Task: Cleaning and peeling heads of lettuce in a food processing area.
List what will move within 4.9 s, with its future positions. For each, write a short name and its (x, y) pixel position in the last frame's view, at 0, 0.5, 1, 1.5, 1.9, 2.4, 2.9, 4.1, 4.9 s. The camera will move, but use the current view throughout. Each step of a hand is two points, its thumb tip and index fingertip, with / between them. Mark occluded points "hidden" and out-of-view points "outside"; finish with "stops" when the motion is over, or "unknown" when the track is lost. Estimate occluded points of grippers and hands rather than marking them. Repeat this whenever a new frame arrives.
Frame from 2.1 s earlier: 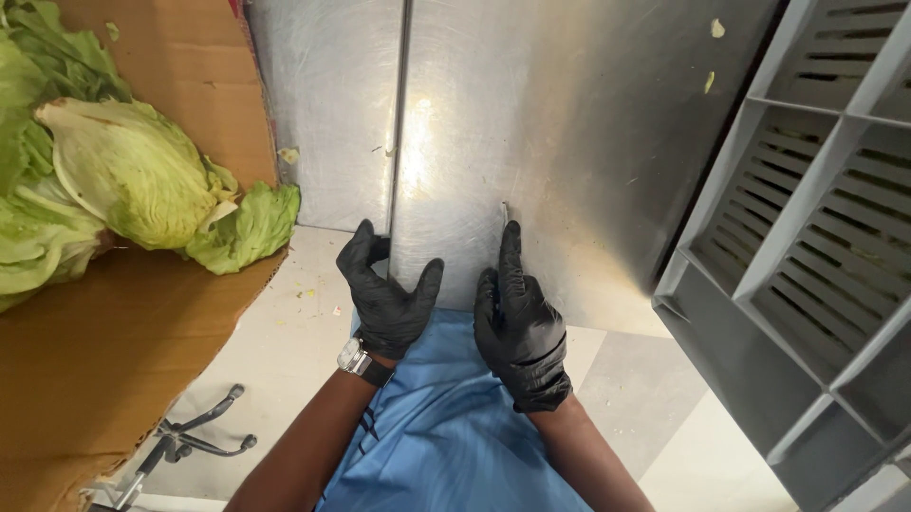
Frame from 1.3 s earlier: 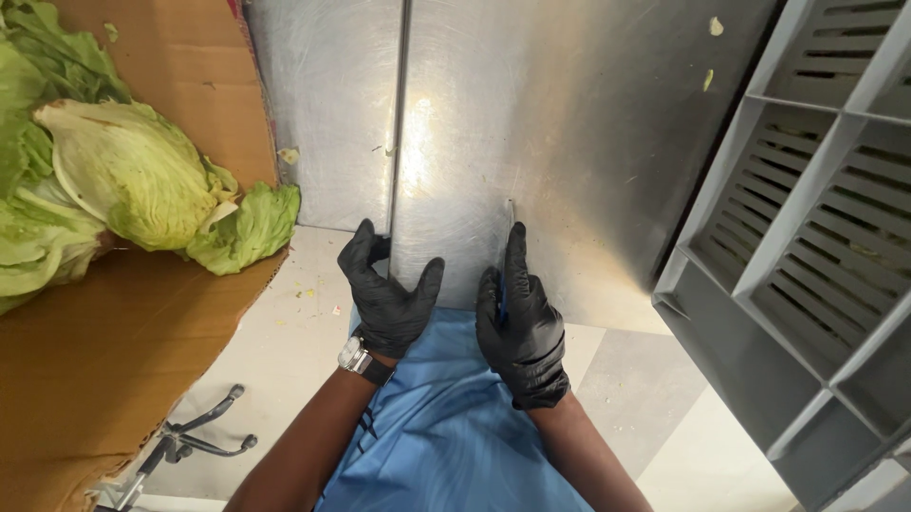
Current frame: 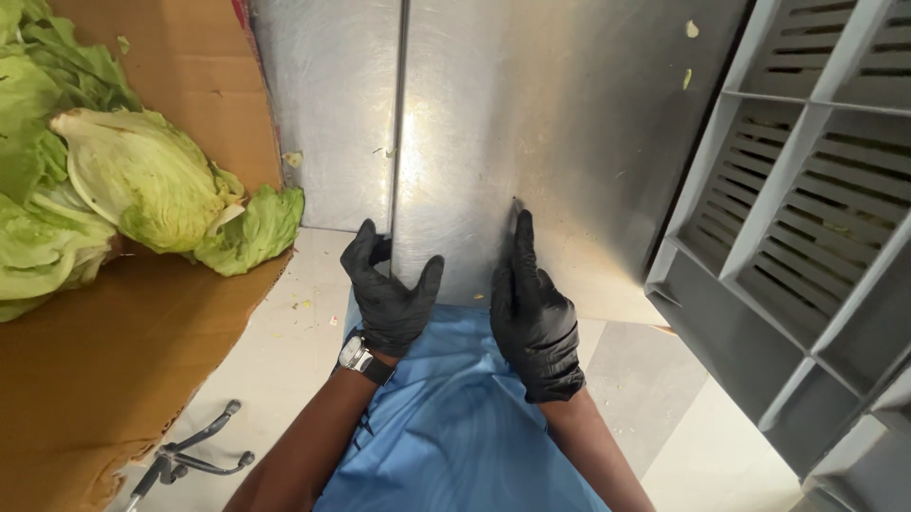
blue utility knife: (515, 267) (519, 282) (525, 289) (525, 283) (525, 282) (526, 280) (566, 312) (606, 367) (615, 382)
left hand: (437, 261)/(366, 226) (436, 261)/(365, 224) (437, 261)/(368, 223) (438, 261)/(367, 222) (438, 263)/(368, 225) (438, 265)/(369, 226) (442, 261)/(374, 238) (476, 239)/(430, 212) (475, 239)/(425, 208)
right hand: (505, 269)/(526, 213) (515, 284)/(527, 228) (520, 295)/(535, 243) (520, 286)/(535, 235) (519, 284)/(536, 235) (520, 284)/(536, 231) (565, 327)/(574, 279) (606, 376)/(610, 359) (604, 379)/(622, 370)

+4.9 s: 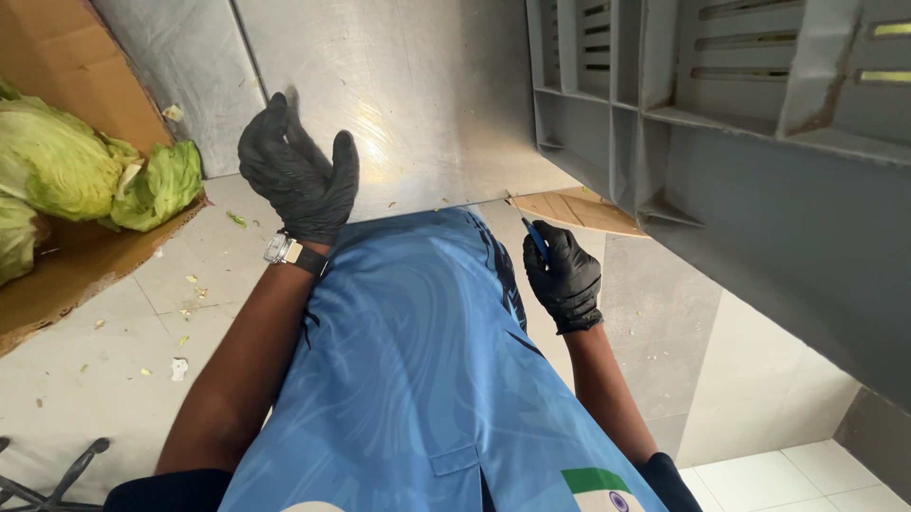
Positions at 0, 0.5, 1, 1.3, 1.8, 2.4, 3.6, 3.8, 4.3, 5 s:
blue utility knife: (538, 242) (538, 243) (539, 238) (538, 235) (533, 239) (530, 233) (522, 237) (487, 207) (421, 176) (425, 174)
left hand: (347, 133)/(276, 103) (348, 131)/(277, 101) (347, 129)/(277, 100) (347, 129)/(277, 98) (348, 129)/(278, 98) (347, 131)/(280, 100) (343, 136)/(285, 96) (325, 142)/(256, 110) (289, 170)/(224, 132) (291, 171)/(221, 127)
right hand: (530, 244)/(538, 226) (532, 245)/(537, 226) (536, 241)/(542, 220) (535, 239)/(542, 222) (528, 241)/(535, 225) (529, 239)/(533, 219) (521, 241)/(522, 218) (477, 223)/(495, 166) (430, 198)/(413, 138) (431, 197)/(417, 138)

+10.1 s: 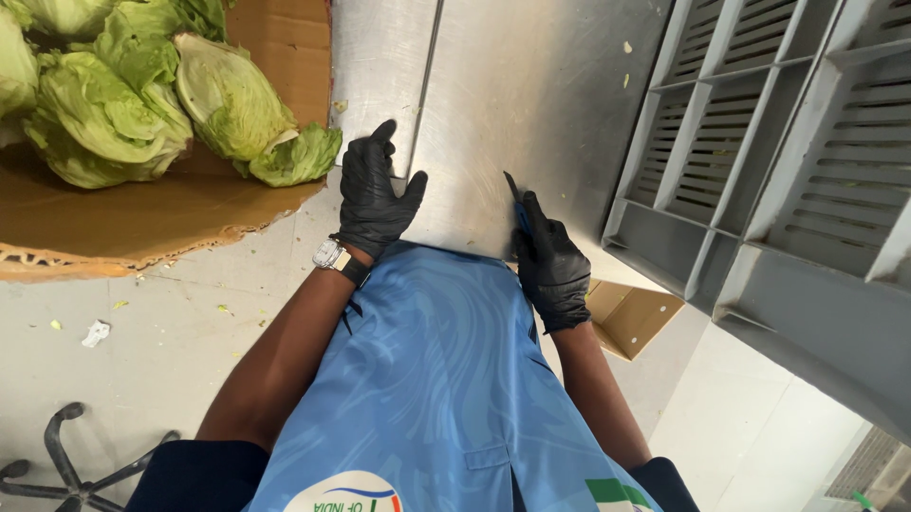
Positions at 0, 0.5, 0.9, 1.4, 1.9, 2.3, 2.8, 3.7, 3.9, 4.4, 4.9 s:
blue utility knife: (524, 220) (537, 222) (529, 214) (542, 215) (544, 212) (545, 213) (540, 219) (537, 237) (531, 244) (550, 213) (550, 198)
left hand: (420, 176)/(393, 120) (422, 176)/(392, 120) (430, 169)/(403, 122) (466, 214)/(456, 143) (467, 212)/(457, 141) (467, 213)/(457, 142) (466, 211)/(457, 142) (495, 204)/(482, 147) (489, 190)/(470, 141) (460, 174)/(443, 137) (430, 153)/(387, 109)
right hand: (518, 233)/(530, 193) (530, 233)/(544, 193) (536, 236)/(524, 177) (538, 245)/(510, 184) (536, 247)/(512, 184) (535, 247)/(514, 183) (538, 261)/(511, 198) (522, 234)/(506, 196) (512, 243)/(502, 202) (535, 223)/(542, 176) (537, 216)/(549, 162)

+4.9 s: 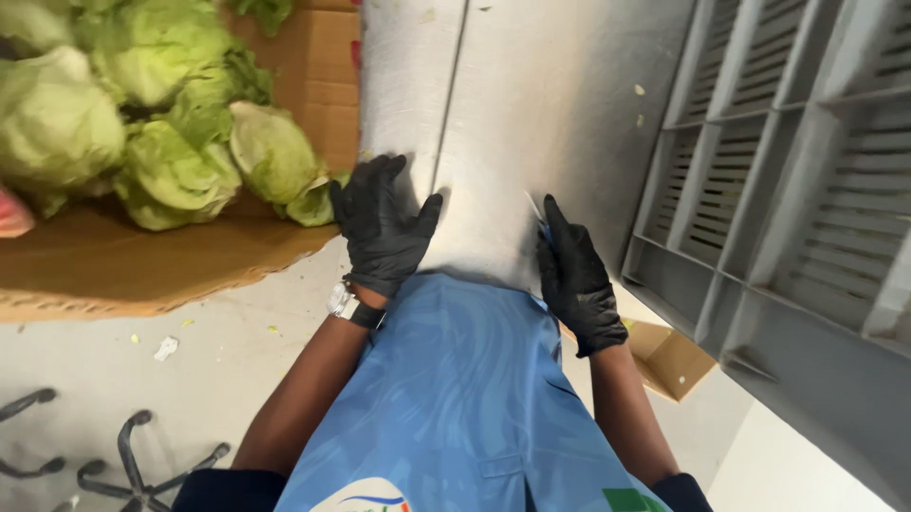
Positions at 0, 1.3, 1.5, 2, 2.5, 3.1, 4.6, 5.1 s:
blue utility knife: (547, 236) (567, 206) (568, 193) (589, 195) stops
pale oblong lettuce head: (273, 154) (273, 154) (404, 82) (451, 126) (438, 82) (471, 191) (442, 180) (434, 203)
large outer lettuce leaves: hidden hidden hidden hidden hidden hidden (455, 135) (498, 172)
left hand: (440, 195)/(400, 159) (373, 172)/(314, 127) (420, 138)/(371, 52) (450, 135)/(398, 73) (468, 120)/(401, 54) (453, 231)/(457, 165) (450, 212)/(409, 177) (377, 198)/(394, 144)
right hand: (543, 250)/(552, 201) (562, 220)/(578, 169) (559, 208)/(583, 160) (518, 222)/(555, 172) (499, 214)/(514, 178) (495, 196)/(508, 143) (474, 207)/(489, 200) (486, 213)/(488, 195)

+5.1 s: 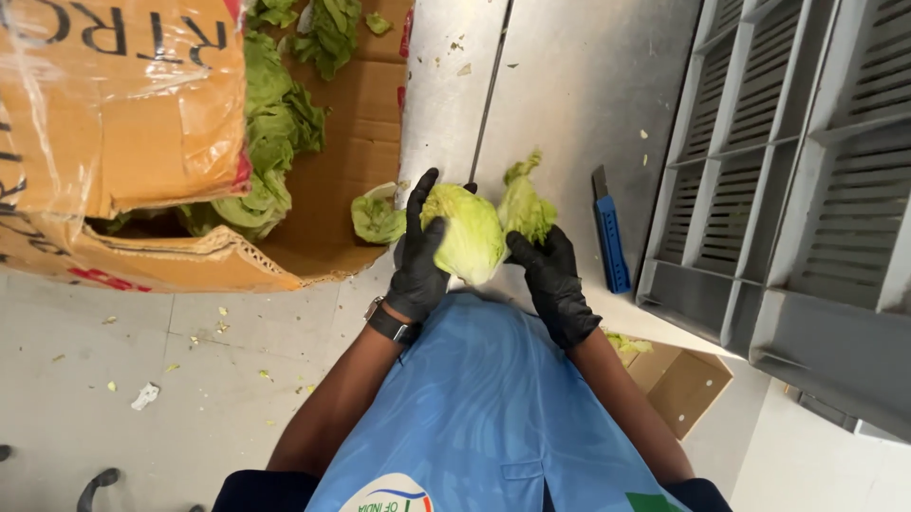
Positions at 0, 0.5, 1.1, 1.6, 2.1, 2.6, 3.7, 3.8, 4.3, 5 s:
pale oblong lettuce head: (464, 232) (464, 200) (507, 234) (482, 243) (486, 261) (505, 263) (523, 236) (510, 232) (518, 233) (533, 222)
large outer lettuce leaves: (525, 203) (658, 310) hidden hidden hidden hidden hidden hidden hidden hidden
left hand: (427, 219)/(438, 175) (428, 173)/(457, 169) (481, 191)/(517, 192) (478, 247)/(485, 171) (504, 314)/(512, 204) (520, 313)/(528, 211) (522, 275)/(531, 179) (513, 267)/(520, 173) (512, 272)/(511, 177) (502, 266)/(491, 166)
right hand: (512, 241)/(511, 226) (634, 364)/(652, 351) (635, 367)/(640, 358) (539, 266)/(520, 237) (617, 285)/(614, 234) (535, 273)/(537, 237) (525, 250)/(541, 202) (523, 247)/(526, 218) (524, 232)/(524, 209) (580, 245)/(580, 235)

